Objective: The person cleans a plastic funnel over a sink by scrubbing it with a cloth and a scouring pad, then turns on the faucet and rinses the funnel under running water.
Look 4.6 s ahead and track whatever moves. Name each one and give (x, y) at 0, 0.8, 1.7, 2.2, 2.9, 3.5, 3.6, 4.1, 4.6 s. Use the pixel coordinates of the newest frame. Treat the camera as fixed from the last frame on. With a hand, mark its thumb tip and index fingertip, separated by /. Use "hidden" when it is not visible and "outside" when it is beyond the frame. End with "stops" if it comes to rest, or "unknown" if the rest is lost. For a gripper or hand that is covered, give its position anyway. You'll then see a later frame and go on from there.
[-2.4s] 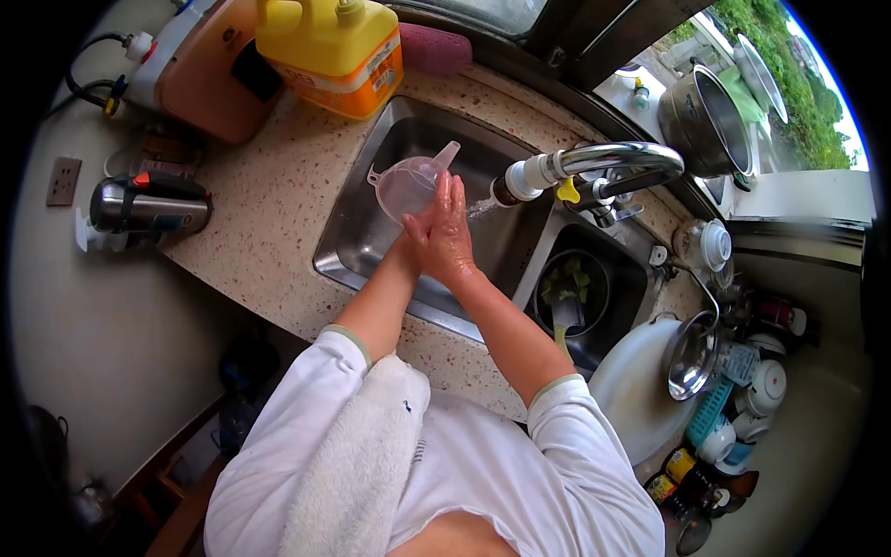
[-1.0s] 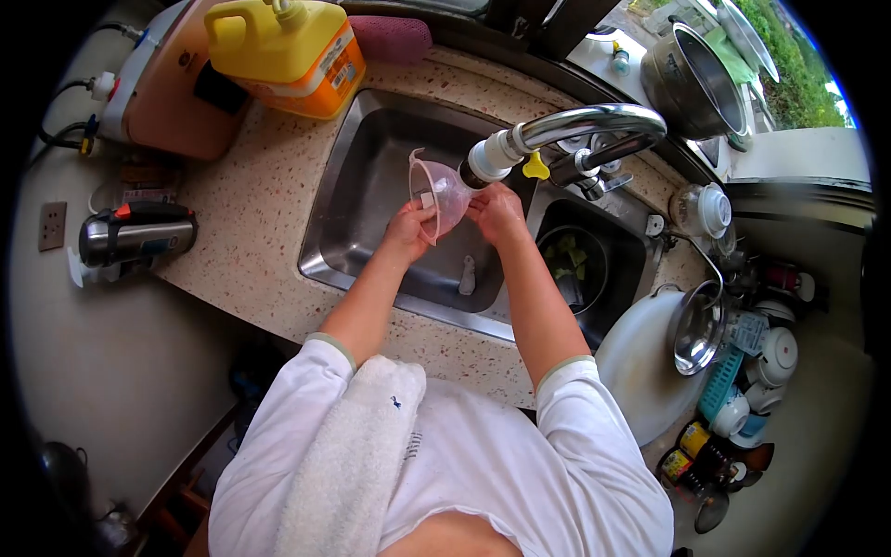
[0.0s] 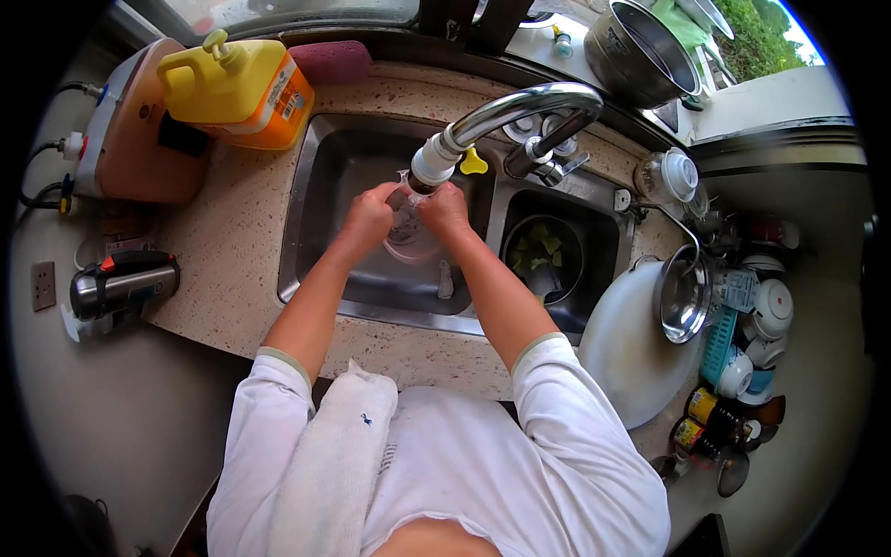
translucent pink plastic funnel: (411, 228) (432, 223) (386, 207) (396, 208) (381, 197) (426, 234) (421, 238) (431, 242) (383, 218)
left hand: (389, 204)/(401, 191) (412, 213)/(417, 207) (362, 217)/(366, 203) (370, 204)/(363, 198) (398, 214)/(402, 211) (413, 196)/(409, 196) (406, 201)/(405, 201) (441, 204)/(436, 192) (415, 240)/(425, 222)
right hand: (409, 196)/(417, 185) (581, 149)/(573, 153) (394, 185)/(394, 171) (417, 210)/(418, 199) (372, 192)/(396, 167) (441, 215)/(442, 222) (429, 211)/(430, 216) (443, 227)/(442, 227) (376, 210)/(378, 209)

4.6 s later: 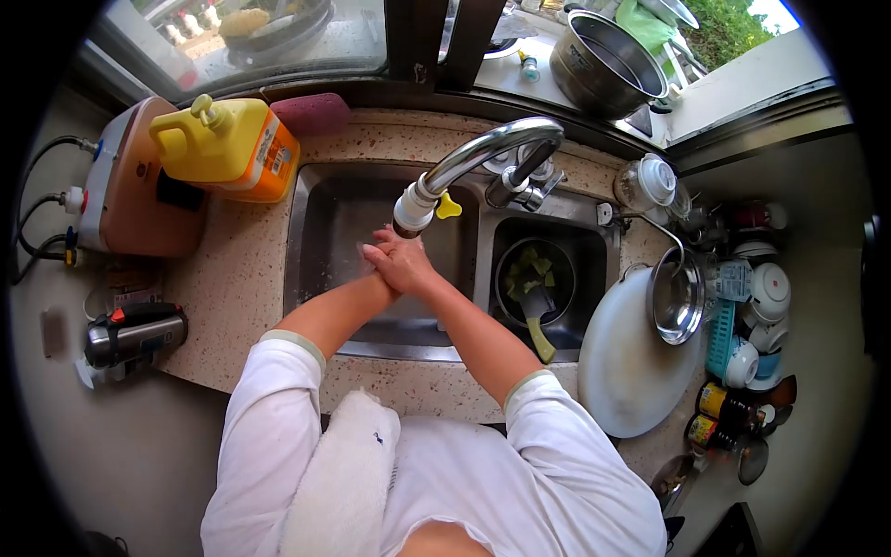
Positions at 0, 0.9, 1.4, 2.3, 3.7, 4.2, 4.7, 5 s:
translucent pink plastic funnel: (376, 260) (409, 296) (411, 252) (361, 248) (396, 268) (390, 260) (386, 252) (381, 266)
left hand: (408, 278)/(416, 260) (409, 270)/(415, 246) (387, 253)/(396, 248) (337, 240)/(332, 231) (373, 278)/(385, 258) (390, 279)/(389, 272) (384, 256)/(388, 267) (390, 274)/(388, 279)
right hand: (368, 254)/(370, 252) (379, 227)/(380, 221) (354, 263)/(355, 252) (382, 254)/(387, 255) (387, 279)/(386, 271) (417, 245)/(418, 247) (383, 217)/(385, 217) (380, 241)/(399, 259)

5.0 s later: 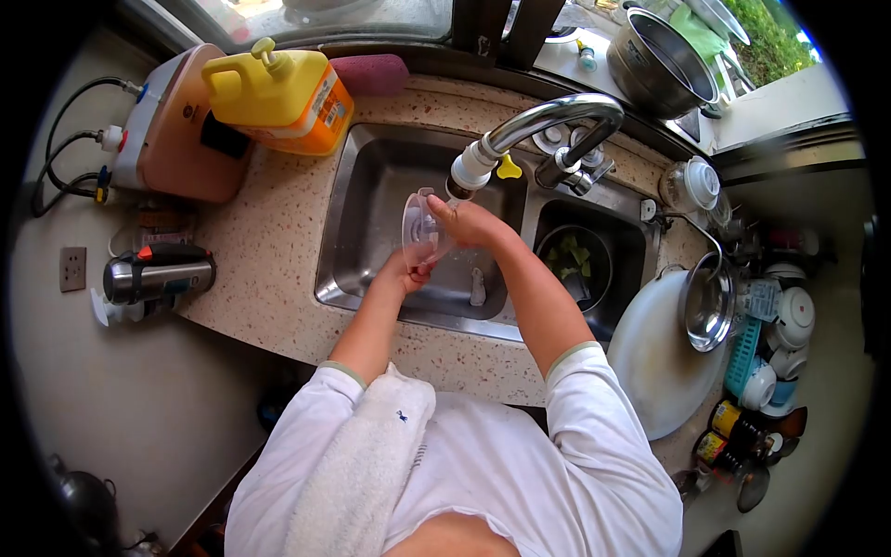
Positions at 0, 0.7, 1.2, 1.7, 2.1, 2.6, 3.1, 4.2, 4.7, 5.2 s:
translucent pink plastic funnel: (425, 230) (404, 223) (424, 229) (451, 223) (453, 211) (431, 205) (456, 227) (451, 249) (449, 203) (445, 206)
left hand: (432, 239)/(430, 245) (440, 223)/(437, 245) (424, 205)/(438, 211) (425, 223)/(428, 220) (428, 199)/(423, 205) (426, 220)/(433, 236) (452, 235)/(458, 241) (442, 231)/(447, 226) (424, 214)/(416, 184) (432, 216)/(429, 195)
right hand: (428, 203)/(444, 225) (421, 216)/(423, 207) (457, 185)/(450, 195) (469, 226)/(465, 229) (475, 206)/(479, 215) (443, 199)/(446, 178) (469, 194)/(459, 198) (473, 197)/(459, 208) (445, 213)/(446, 206) (459, 214)/(458, 228)

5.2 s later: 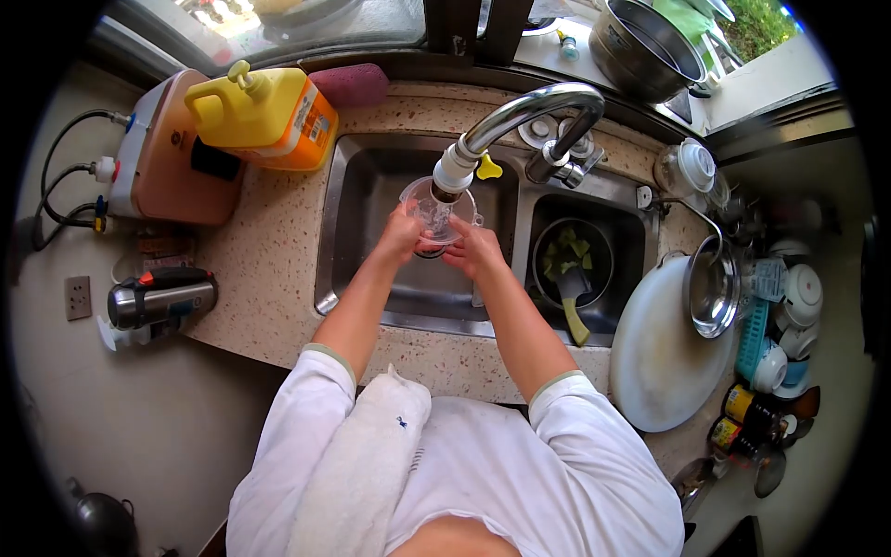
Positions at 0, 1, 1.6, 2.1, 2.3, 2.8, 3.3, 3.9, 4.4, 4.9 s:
translucent pink plastic funnel: (437, 210) (477, 222) (451, 213) (448, 215) (446, 215) (445, 218) (448, 216) (447, 216) (405, 222) (431, 208)
left hand: (424, 221)/(420, 200) (431, 216)/(449, 214) (438, 208)/(450, 206) (440, 201)/(453, 199) (439, 200)/(453, 199) (439, 202)/(453, 200) (440, 201)/(453, 198) (441, 204)/(455, 201) (386, 219)/(390, 224) (389, 217)/(404, 234)
right hand: (451, 217)/(452, 231) (481, 239)/(476, 243) (467, 228)/(468, 226) (465, 229)/(467, 229) (463, 229)/(466, 228) (463, 232)/(467, 230) (465, 230)/(468, 230) (464, 231)/(467, 231) (432, 214)/(434, 208) (457, 204)/(461, 202)

